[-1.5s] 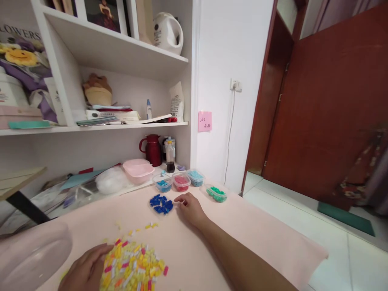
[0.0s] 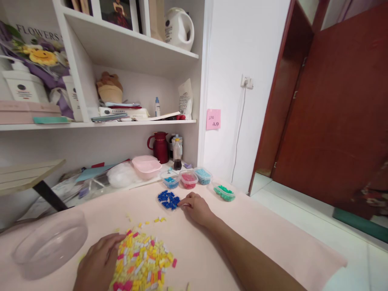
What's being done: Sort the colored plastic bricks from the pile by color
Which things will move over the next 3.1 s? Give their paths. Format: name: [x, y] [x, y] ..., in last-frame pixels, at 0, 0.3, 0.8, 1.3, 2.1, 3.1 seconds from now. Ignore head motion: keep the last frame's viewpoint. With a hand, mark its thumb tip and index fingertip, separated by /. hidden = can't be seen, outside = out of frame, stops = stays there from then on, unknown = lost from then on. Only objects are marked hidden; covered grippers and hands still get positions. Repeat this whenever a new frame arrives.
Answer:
clear container of dark blue bricks: [169, 200] [169, 200] [169, 203] [181, 211] [191, 216] [201, 196]
right hand: [185, 207]/[178, 205] [183, 208]/[176, 206] [188, 209]/[180, 210] [201, 216]/[195, 219] [206, 218]/[207, 219] [200, 200]/[200, 191]

